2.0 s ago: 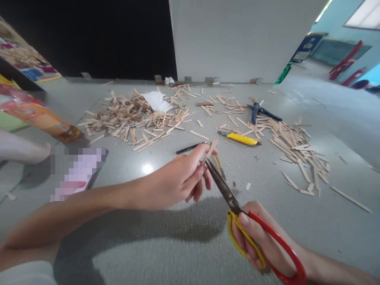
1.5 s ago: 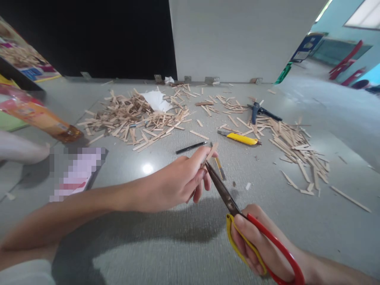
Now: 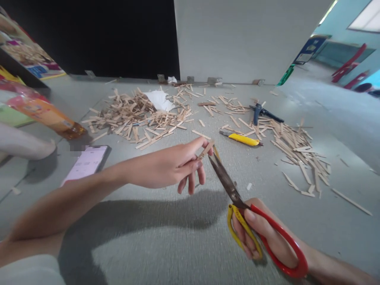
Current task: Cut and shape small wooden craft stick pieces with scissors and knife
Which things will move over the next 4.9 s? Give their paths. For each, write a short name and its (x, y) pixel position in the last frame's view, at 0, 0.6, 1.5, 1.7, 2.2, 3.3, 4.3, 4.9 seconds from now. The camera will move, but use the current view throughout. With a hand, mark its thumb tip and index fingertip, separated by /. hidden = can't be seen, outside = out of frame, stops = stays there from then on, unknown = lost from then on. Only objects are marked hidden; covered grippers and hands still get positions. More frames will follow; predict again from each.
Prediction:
red and yellow handled scissors: (242, 205) (241, 209) (237, 219) (237, 218) (239, 217) hidden (239, 213) (237, 215)
small wooden craft stick piece: (205, 151) (219, 153) (233, 182) (235, 183) (236, 185) (215, 146) (197, 161) (197, 164)
left hand: (208, 164)/(209, 162) (215, 165)/(224, 153) (226, 192)/(231, 170) (227, 194)/(233, 172) (226, 193)/(230, 177) (212, 160)/(214, 153) (199, 153)/(189, 174) (200, 158)/(191, 179)
right hand: (239, 207)/(243, 244) (239, 216)/(239, 237) (230, 239)/(219, 231) (231, 239)/(213, 225) (232, 235)/(215, 223) unknown

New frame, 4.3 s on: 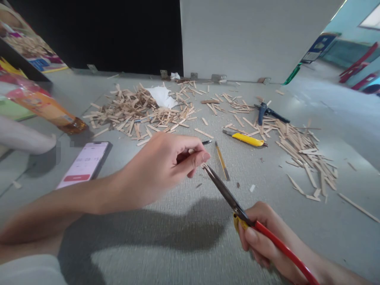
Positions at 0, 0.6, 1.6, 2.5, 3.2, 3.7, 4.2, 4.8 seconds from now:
red and yellow handled scissors: (243, 216) (240, 218) (239, 207) (240, 196) (240, 195) (240, 197) (238, 196) (235, 198)
small wooden craft stick piece: (201, 162) (200, 164) (204, 158) (206, 161) (199, 159) (201, 160) (206, 155) (209, 156)
left hand: (204, 153)/(192, 175) (204, 158)/(194, 180) (214, 153)/(213, 168) (214, 138)/(218, 158) (207, 129)/(211, 150) (209, 132)/(214, 150) (210, 134)/(215, 151) (215, 140)/(220, 154)
right hand: (241, 236)/(258, 246) (233, 217)/(244, 251) (228, 206)/(249, 239) (234, 200)/(233, 221) (234, 196)/(233, 219) (233, 197)/(232, 219) (231, 200)/(232, 221) (233, 207)/(230, 222)

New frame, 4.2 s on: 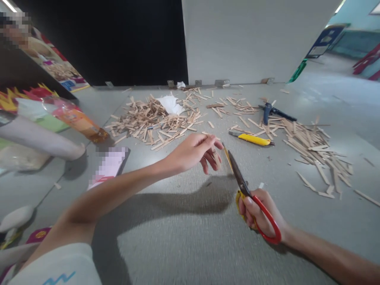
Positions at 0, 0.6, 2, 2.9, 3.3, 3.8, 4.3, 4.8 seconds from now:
red and yellow handled scissors: (247, 192) (244, 194) (244, 195) (251, 199) (255, 211) (253, 213) (254, 216) (256, 215)
small wooden craft stick piece: (215, 155) (218, 156) (218, 151) (216, 146) (215, 153) (216, 158) (216, 162) (223, 158)
left hand: (218, 136)/(223, 151) (222, 141)/(227, 154) (220, 137)/(228, 150) (220, 133)/(227, 147) (226, 144)/(231, 157) (222, 153)/(231, 156) (222, 155)/(229, 164) (226, 168)/(233, 171)
right hand: (241, 195)/(243, 217) (243, 201)/(241, 217) (245, 202)/(241, 220) (249, 204)/(246, 229) (255, 224)/(251, 240) (252, 220)/(262, 242) (245, 219)/(268, 240) (245, 218)/(270, 247)

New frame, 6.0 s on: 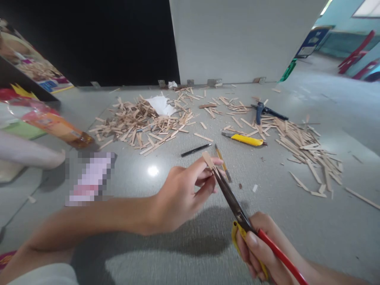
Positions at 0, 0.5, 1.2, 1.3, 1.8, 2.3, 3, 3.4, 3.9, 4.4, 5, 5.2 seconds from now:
red and yellow handled scissors: (246, 225) (243, 225) (247, 219) (247, 219) (244, 215) (247, 217) (245, 214) (245, 214) (244, 215) (243, 219) (247, 219) (248, 217)
left hand: (214, 177)/(224, 170) (213, 182)/(223, 177) (208, 178)/(216, 178) (208, 176)/(214, 179) (208, 176)/(213, 177) (218, 178)/(221, 171) (217, 172)/(221, 162) (212, 176)/(222, 162) (214, 175)/(223, 162) (214, 178)/(222, 167) (206, 174)/(214, 176) (208, 174)/(216, 173)
right hand: (244, 234)/(248, 259) (231, 229)/(251, 255) (235, 220)/(262, 264) (236, 218)/(262, 263) (241, 218)/(257, 260) (244, 224)/(251, 253) (241, 224)/(250, 252) (240, 218)/(250, 251) (240, 218)/(249, 251) (230, 217)/(250, 254) (226, 219)/(260, 263) (232, 217)/(263, 261)

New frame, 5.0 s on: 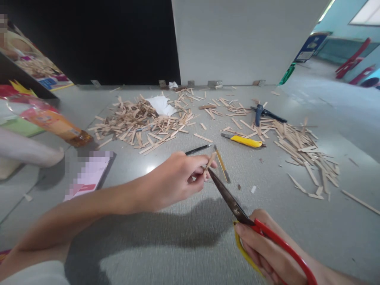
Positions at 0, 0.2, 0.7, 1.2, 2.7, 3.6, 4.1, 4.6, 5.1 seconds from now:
red and yellow handled scissors: (245, 219) (246, 217) (243, 216) (241, 214) (241, 214) (243, 222) (248, 215) (250, 210) (245, 206)
small wooden craft stick piece: (209, 164) (209, 163) (209, 160) (207, 160) (208, 160) (210, 164) (210, 164) (206, 154) (211, 148)
left hand: (205, 174)/(213, 176) (207, 174)/(215, 173) (211, 178)/(220, 169) (207, 176)/(214, 172) (212, 177)/(218, 167) (210, 181)/(217, 176) (205, 170)/(215, 175) (209, 166)/(211, 166) (206, 153)/(212, 167)
right hand: (225, 219)/(257, 264) (231, 217)/(260, 262) (243, 221)/(249, 254) (236, 216)/(251, 250) (235, 215)/(249, 249) (220, 228)/(258, 257) (240, 214)/(265, 263) (246, 207)/(260, 257) (238, 205)/(248, 247)

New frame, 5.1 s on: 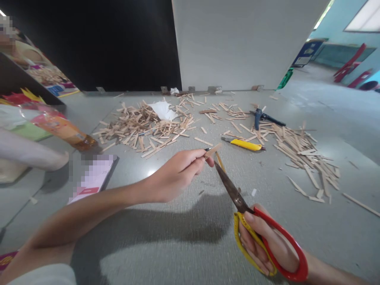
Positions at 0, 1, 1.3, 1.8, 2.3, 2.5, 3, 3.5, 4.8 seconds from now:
red and yellow handled scissors: (245, 208) (248, 210) (251, 222) (251, 219) (251, 220) (250, 221) (241, 215) (240, 214) (242, 217)
small wooden craft stick piece: (211, 152) (214, 154) (213, 153) (219, 161) (218, 165) (219, 165) (213, 164) (210, 162) (211, 161)
left hand: (206, 156)/(212, 170) (209, 151)/(202, 176) (209, 162)/(221, 168) (211, 172)/(221, 180) (212, 173)/(221, 184) (211, 174)/(219, 184) (208, 172)/(219, 177) (206, 173)/(215, 174) (213, 179)/(212, 175)
right hand: (238, 207)/(249, 250) (247, 213)/(250, 253) (261, 231)/(250, 263) (254, 215)/(255, 266) (249, 214)/(259, 265) (249, 214)/(264, 267) (231, 214)/(253, 250) (222, 212)/(251, 231) (240, 220)/(246, 255)

